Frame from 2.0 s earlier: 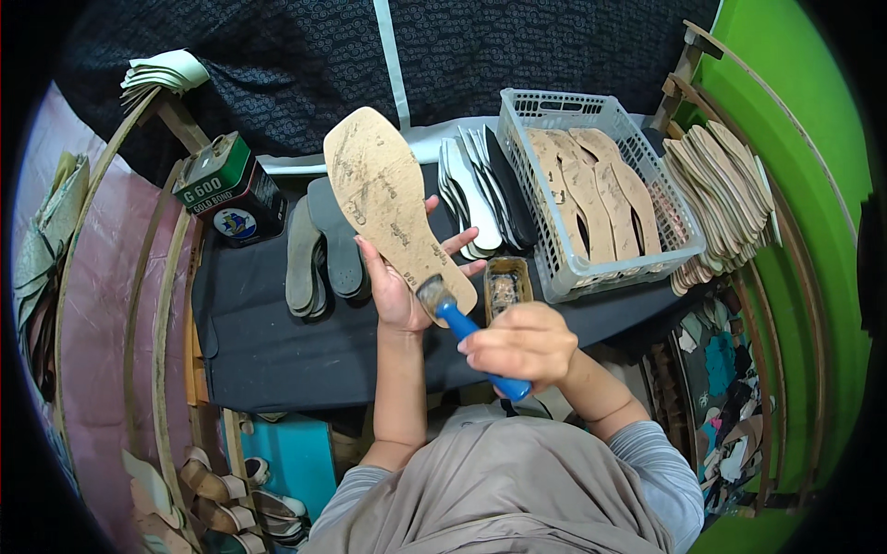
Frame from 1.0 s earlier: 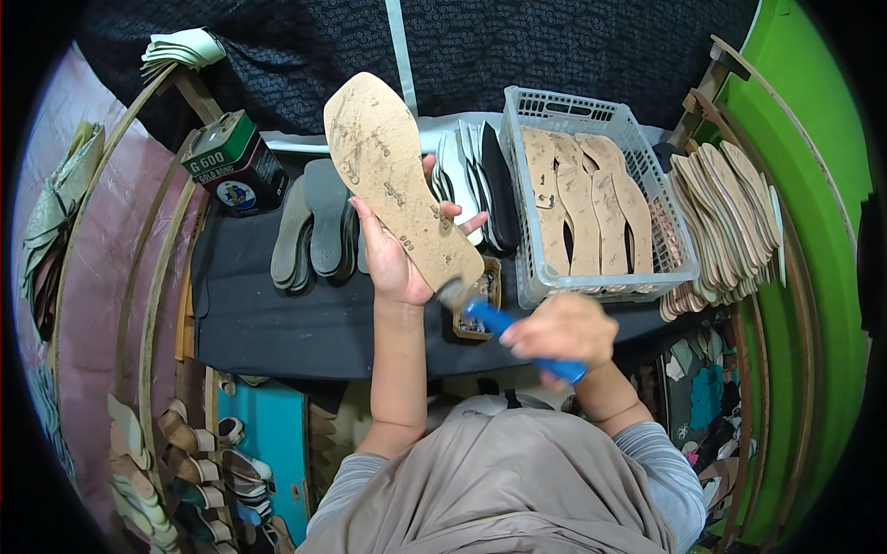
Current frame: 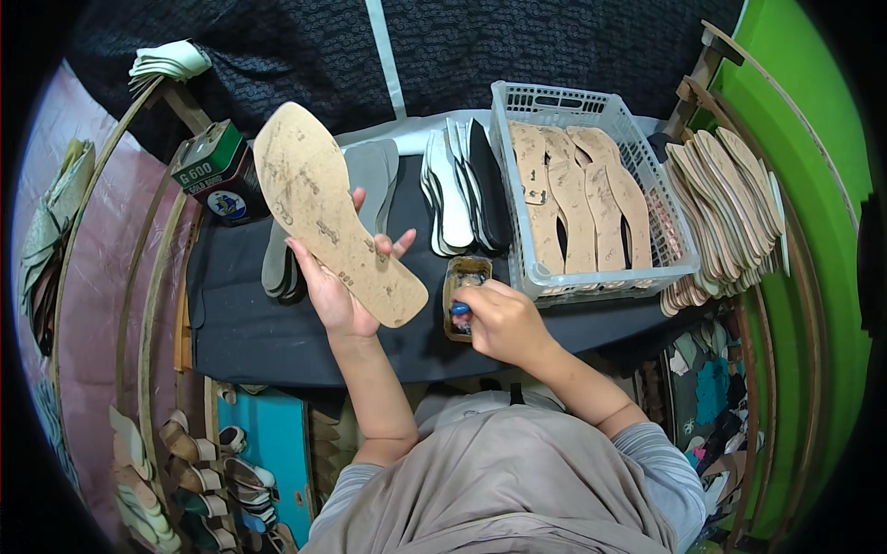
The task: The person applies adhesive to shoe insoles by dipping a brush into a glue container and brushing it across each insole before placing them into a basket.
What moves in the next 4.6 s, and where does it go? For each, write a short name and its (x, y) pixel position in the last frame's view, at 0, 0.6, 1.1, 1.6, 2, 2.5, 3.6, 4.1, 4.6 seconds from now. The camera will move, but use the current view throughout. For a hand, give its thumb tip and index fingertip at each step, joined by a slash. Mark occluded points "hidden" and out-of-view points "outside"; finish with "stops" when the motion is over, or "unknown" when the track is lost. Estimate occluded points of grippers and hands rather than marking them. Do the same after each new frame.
blue-handled glue brush: (462, 305) (461, 310) (460, 314) (460, 314) (460, 314) (460, 314) (471, 303) (388, 291) (330, 284)
tan insole with scuff marks: (330, 219) (412, 218) (565, 131) (562, 162) (560, 159) stops
tan insole with dark patches and gray back: (369, 183) (369, 183) (369, 183) (369, 183) (369, 183) (359, 193) (280, 281) (285, 281) (316, 276)
left hand: (289, 243)/(322, 189) (375, 245)/(411, 199) (405, 247)/(389, 200) (353, 298)/(368, 276) (376, 246)/(364, 236) (376, 246)/(355, 220) (335, 326)/(370, 286) (333, 289)/(382, 283) (361, 293)/(398, 289)
right hand: (470, 315)/(465, 302) (458, 308)/(490, 223) (551, 179)/(575, 167) (546, 173)/(569, 169) (545, 165)/(571, 164) (542, 194)/(552, 193) (484, 303)/(484, 291) (394, 321)/(417, 299) (348, 313)/(337, 295)

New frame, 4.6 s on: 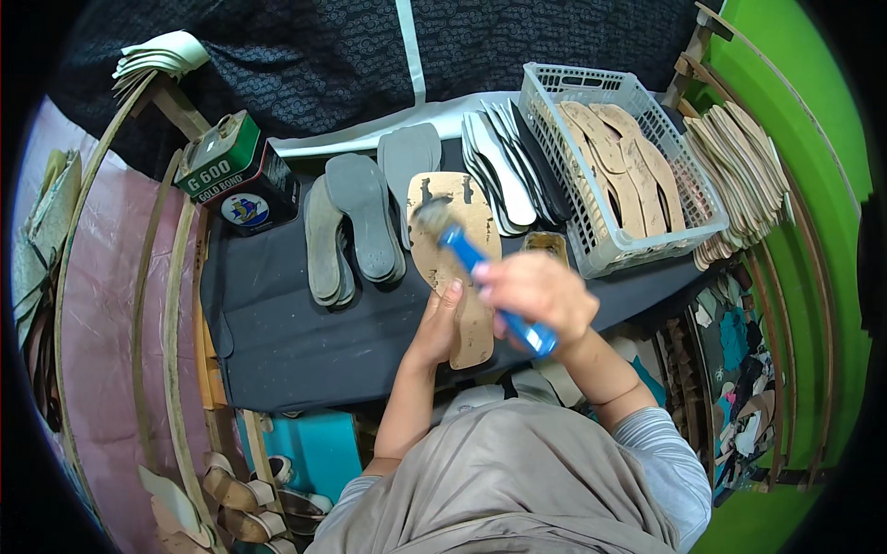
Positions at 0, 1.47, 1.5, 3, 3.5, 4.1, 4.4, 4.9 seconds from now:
blue-handled glue brush: (480, 270) (487, 262) (503, 251) (467, 330) (495, 310) (479, 350) (475, 362) (485, 352)
tan insole with dark patches and gray back: (459, 263) (440, 250) (444, 251) (434, 257) (417, 265) (391, 266) (379, 266) (363, 271)
left hand: (454, 283)/(481, 273) (396, 268)/(475, 250) (401, 269)/(477, 249) (389, 275)/(467, 254) (370, 284)/(446, 248) (354, 291)/(421, 237) (343, 291)/(415, 235) (325, 294)/(389, 237)
right hand: (488, 301)/(491, 281) (486, 305)/(494, 288) (493, 294)/(501, 278) (481, 353)/(483, 340) (503, 352)/(505, 332) (492, 367)/(488, 356) (487, 384)/(488, 365) (494, 381)/(490, 372)

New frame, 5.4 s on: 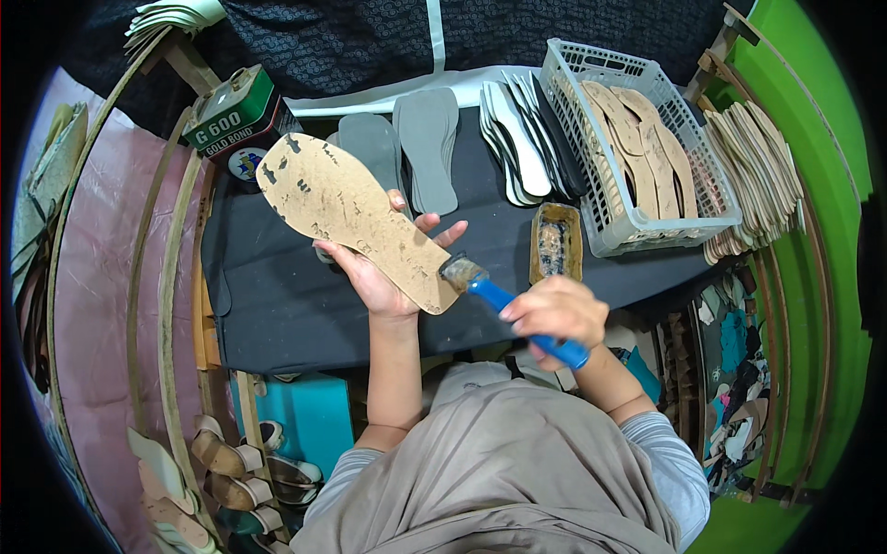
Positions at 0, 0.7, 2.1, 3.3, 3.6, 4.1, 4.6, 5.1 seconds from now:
blue-handled glue brush: (510, 307) (470, 309) (476, 250) (552, 256) stops
tan insole with dark patches and gray back: (358, 222) (400, 214) (464, 218) (465, 220) (489, 205) (598, 107) (638, 123) (637, 120)
left hand: (312, 246)/(374, 186) (354, 237)/(443, 203) (422, 242)/(489, 227) (432, 217)/(490, 198) (493, 212)/(486, 177) (546, 198)/(519, 155) (486, 225)/(496, 212) (480, 210)/(477, 201)
right hand: (507, 355)/(504, 343) (484, 339)/(482, 330) (486, 263)/(489, 247) (566, 272)/(550, 254) (590, 264)/(585, 234) (624, 182)/(645, 122) (630, 135)/(644, 126) (639, 108)/(651, 104)

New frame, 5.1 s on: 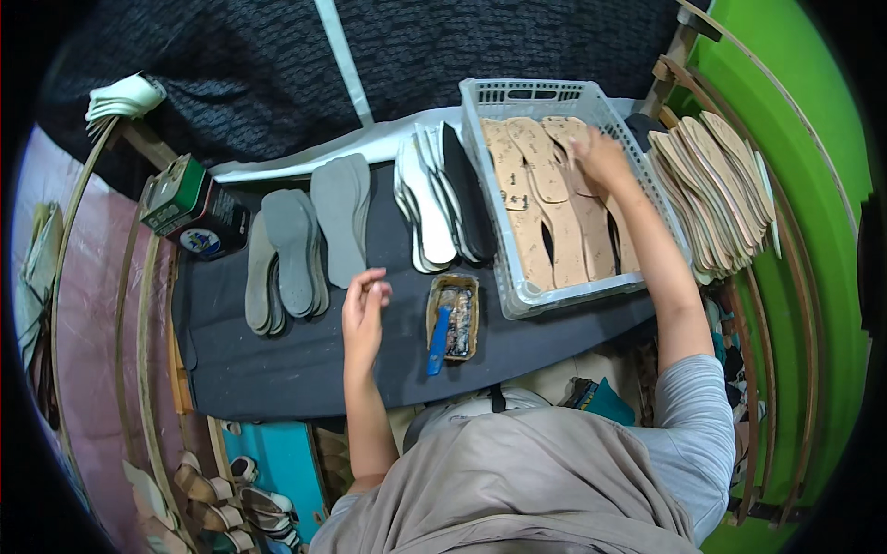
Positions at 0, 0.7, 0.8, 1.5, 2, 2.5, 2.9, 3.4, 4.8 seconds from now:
blue-handled glue brush: (439, 334) (439, 334) (439, 334) (439, 334) (439, 326) (467, 312) (474, 305) (392, 348) (330, 336)
tan printed insole with gray back: (340, 219) (336, 220) (327, 236) (313, 340) (315, 345) (307, 344) (310, 340) (328, 345) (326, 340)
left hand: (378, 284)/(379, 273) (362, 269)/(341, 240) (349, 283)/(332, 251) (325, 353)/(319, 308) (329, 362)/(322, 310) (324, 363)/(313, 311) (318, 354)/(319, 310) (343, 350)/(334, 308) (345, 351)/(331, 308)
right hand: (572, 141)/(590, 132) (500, 312)/(492, 280) (477, 336)/(470, 309) (370, 392)/(375, 369) (463, 349)/(450, 332) (489, 309)/(480, 300) (508, 303)/(503, 292) (453, 386)/(460, 347) (323, 390)/(341, 377)

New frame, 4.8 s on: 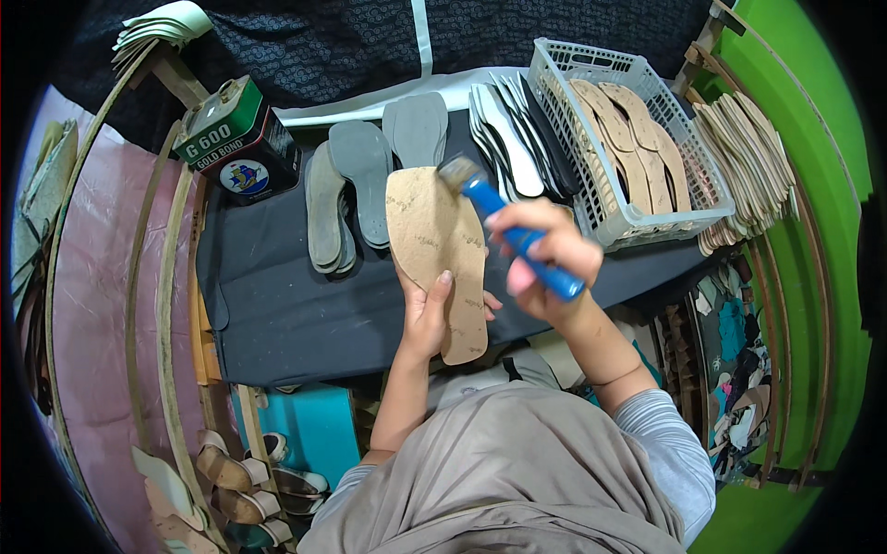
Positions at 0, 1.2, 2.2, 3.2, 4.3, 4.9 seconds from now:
blue-handled glue brush: (507, 224) (514, 254) (501, 288) (493, 317) (499, 309) (527, 289)
tan printed insole with gray back: (442, 260) (438, 258) (414, 246) (403, 233) (369, 229) (361, 221)
left hand: (451, 279)/(426, 236) (381, 275)/(449, 237) (358, 273)/(417, 221) (360, 257)/(410, 205) (319, 258)/(358, 191) (309, 251)/(341, 185)
right hand: (475, 301)/(508, 277) (506, 351)/(526, 312) (496, 351)/(509, 343) (495, 349)/(509, 333) (500, 346)/(511, 331) (524, 340)/(534, 327)

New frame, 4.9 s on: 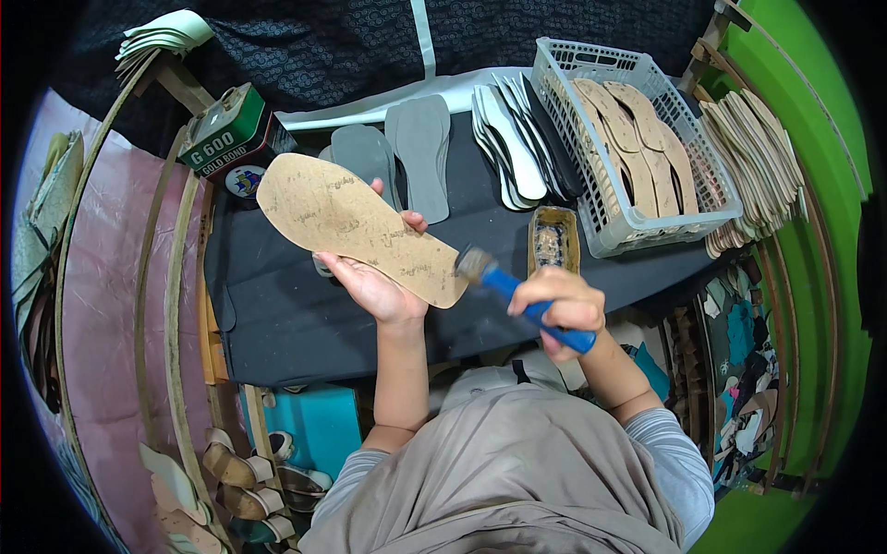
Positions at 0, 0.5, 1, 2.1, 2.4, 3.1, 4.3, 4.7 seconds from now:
blue-handled glue brush: (524, 296) (579, 247) (553, 274) (548, 270) (548, 270) (548, 270) (552, 267) (565, 247)
tan printed insole with gray back: (359, 229) (362, 236) (448, 203) (660, 123) (653, 118) (665, 119) stops
tan printed insole with gray back: (420, 155) (420, 155) (420, 155) (420, 155) (420, 155) (431, 144) (424, 231) (424, 246)
left hand: (311, 256)/(342, 191) (312, 255)/(338, 195) (390, 205)/(442, 158) (506, 231)/(500, 196) (519, 250)/(518, 222) (445, 186)/(426, 171) (431, 286)/(431, 224) (432, 268)/(416, 217)
right hand: (520, 347)/(529, 334) (587, 251)/(587, 233) (573, 296)/(563, 268) (643, 131)/(652, 121) (646, 131)/(645, 119) (626, 123)/(626, 102) (564, 304)/(547, 283) (572, 249)/(575, 238)

